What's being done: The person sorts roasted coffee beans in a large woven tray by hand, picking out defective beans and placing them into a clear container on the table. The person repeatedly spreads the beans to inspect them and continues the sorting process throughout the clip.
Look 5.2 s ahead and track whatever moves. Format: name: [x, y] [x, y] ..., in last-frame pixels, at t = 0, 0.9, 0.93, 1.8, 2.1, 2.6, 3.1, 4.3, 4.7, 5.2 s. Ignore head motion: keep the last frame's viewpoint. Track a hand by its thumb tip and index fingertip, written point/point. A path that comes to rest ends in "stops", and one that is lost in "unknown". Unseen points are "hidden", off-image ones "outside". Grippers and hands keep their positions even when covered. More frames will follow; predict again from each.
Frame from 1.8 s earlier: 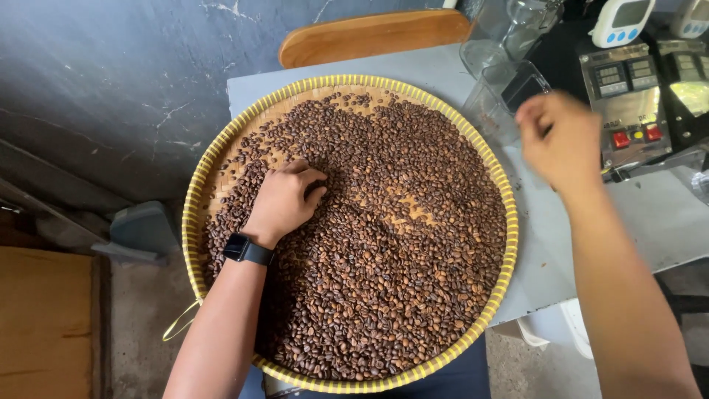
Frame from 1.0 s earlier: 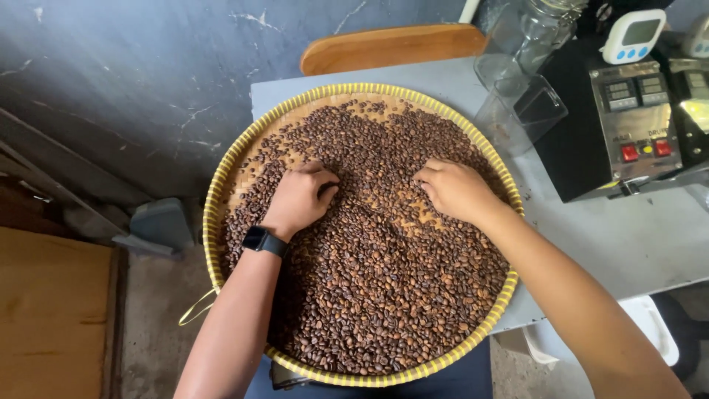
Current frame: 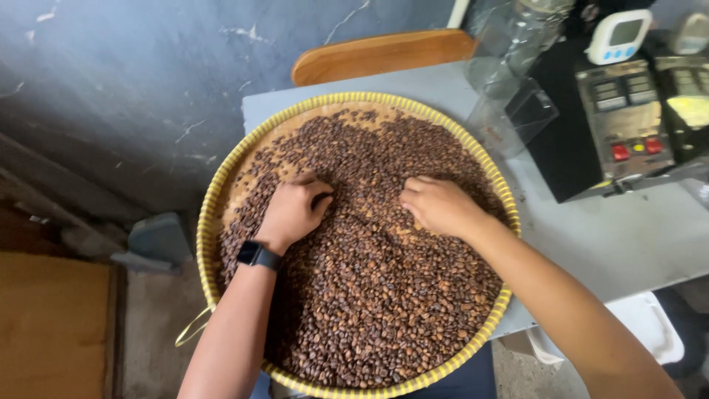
left hand: [329, 197]/[332, 192] [327, 196]/[330, 194] [327, 196]/[330, 194] [327, 199]/[328, 193] [325, 195]/[327, 191] [326, 194]/[328, 190] [329, 199]/[330, 193] [328, 199]/[329, 194] [327, 199]/[331, 193] [309, 181]/[289, 157]
right hand: [405, 207]/[405, 204] [426, 147]/[424, 142] [415, 156]/[411, 152] [382, 184]/[378, 178] [379, 186]/[377, 182] [381, 188]/[379, 188] [430, 165]/[426, 160] [456, 192]/[454, 188] [490, 121]/[493, 120] [443, 148]/[439, 137]

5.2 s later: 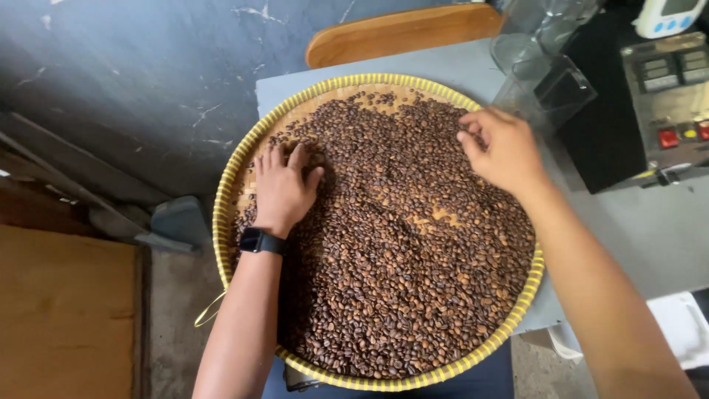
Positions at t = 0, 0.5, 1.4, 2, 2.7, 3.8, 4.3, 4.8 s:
left hand: [322, 168]/[302, 144] [420, 235]/[406, 173] [384, 170]/[370, 128] [381, 252]/[378, 248] [408, 222]/[406, 223] unknown
right hand: [464, 136]/[460, 124] [474, 147]/[472, 137] [467, 152]/[465, 145] [467, 151]/[464, 144] [454, 172]/[444, 165] [457, 169]/[449, 161] [462, 160]/[456, 153] [564, 69]/[582, 46]

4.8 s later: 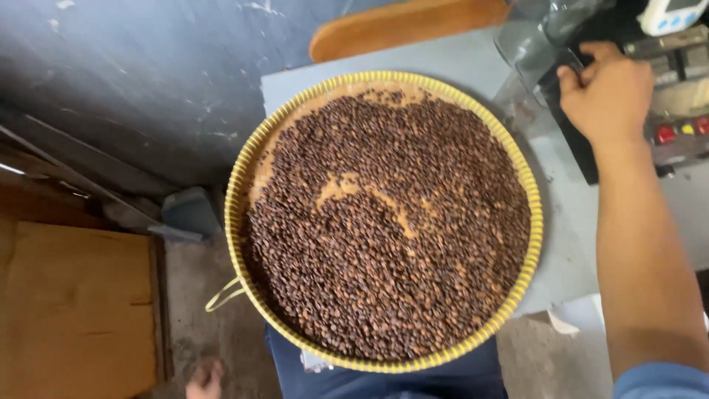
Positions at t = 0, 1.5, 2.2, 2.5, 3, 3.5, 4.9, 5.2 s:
left hand: [215, 364]/[218, 363] [319, 159]/[319, 144] [323, 162]/[322, 147] [323, 163]/[324, 147] [329, 155]/[304, 130] [417, 235]/[414, 181] [303, 199]/[307, 197] [324, 187]/[323, 190]
right hand: [565, 71]/[584, 48] [355, 222]/[350, 223] [426, 158]/[420, 148] [564, 77]/[565, 74] [476, 133]/[474, 122] [462, 158]/[462, 148] [469, 162]/[464, 154] [461, 166]/[456, 157]

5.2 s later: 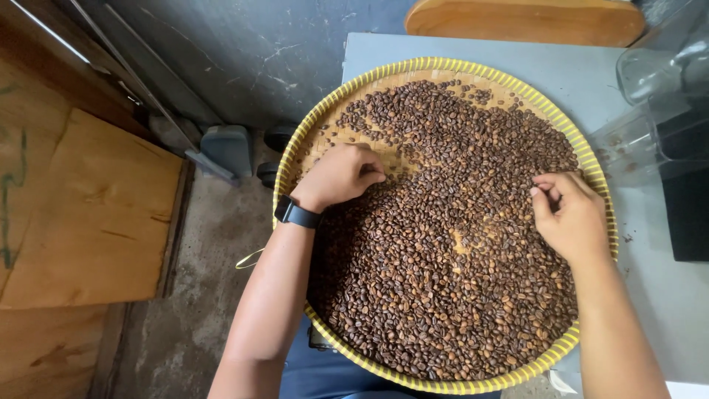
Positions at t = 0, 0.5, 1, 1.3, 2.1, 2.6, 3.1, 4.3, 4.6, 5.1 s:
left hand: [384, 177]/[382, 179] [449, 204]/[447, 198] [464, 215]/[465, 216] [457, 220]/[463, 187] [436, 200]/[444, 182] [408, 162]/[412, 146] [396, 160]/[399, 137] [409, 158]/[408, 138] [446, 148]/[447, 129] [493, 132]/[489, 127]
right hand: [538, 192]/[534, 181] [477, 214]/[476, 205] [465, 226]/[466, 216] [474, 219]/[477, 208] [566, 169]/[572, 164] [670, 124]/[694, 105] [480, 137]/[476, 135] [565, 163]/[566, 156] [573, 166]/[574, 162] [573, 166]/[574, 162]

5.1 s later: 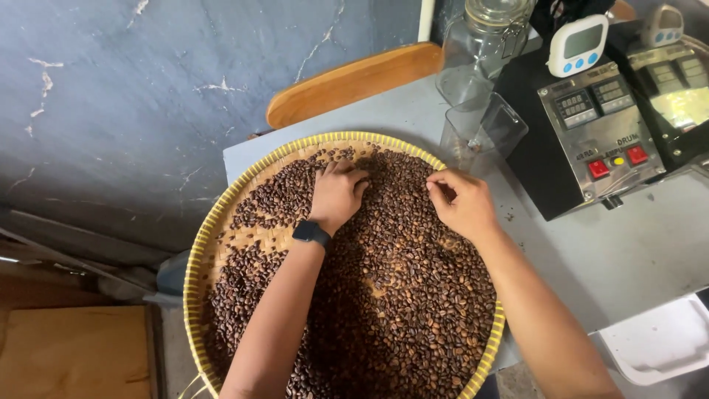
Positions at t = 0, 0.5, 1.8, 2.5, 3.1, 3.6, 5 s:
pile of roasted coffee beans: [354, 277] [352, 278] [347, 290] stops
left hand: [366, 179]/[363, 175] [372, 182]/[368, 181] [372, 245]/[370, 230] [357, 268]/[363, 253] stops
right hand: [430, 183]/[427, 181] [428, 188]/[423, 186] [417, 195]/[420, 190] [501, 107]/[501, 102] [406, 200]/[402, 193] [417, 184]/[416, 180] [417, 229]/[413, 224]

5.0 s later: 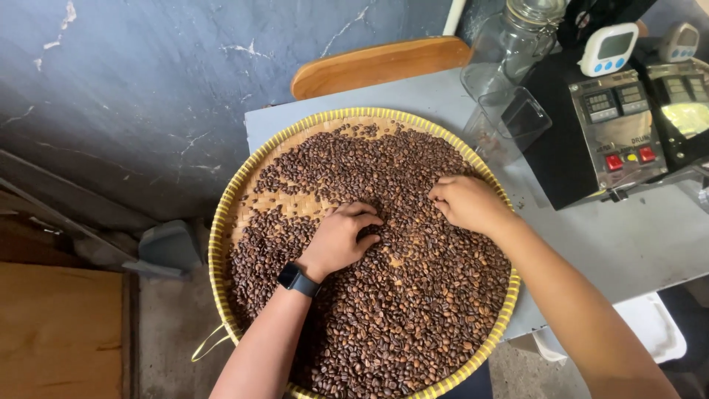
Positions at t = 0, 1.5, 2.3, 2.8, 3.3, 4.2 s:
right hand: [438, 205]/[432, 202] [470, 204]/[467, 202] [523, 127]/[525, 121] [428, 294]/[428, 312] outside [442, 176]/[435, 170]

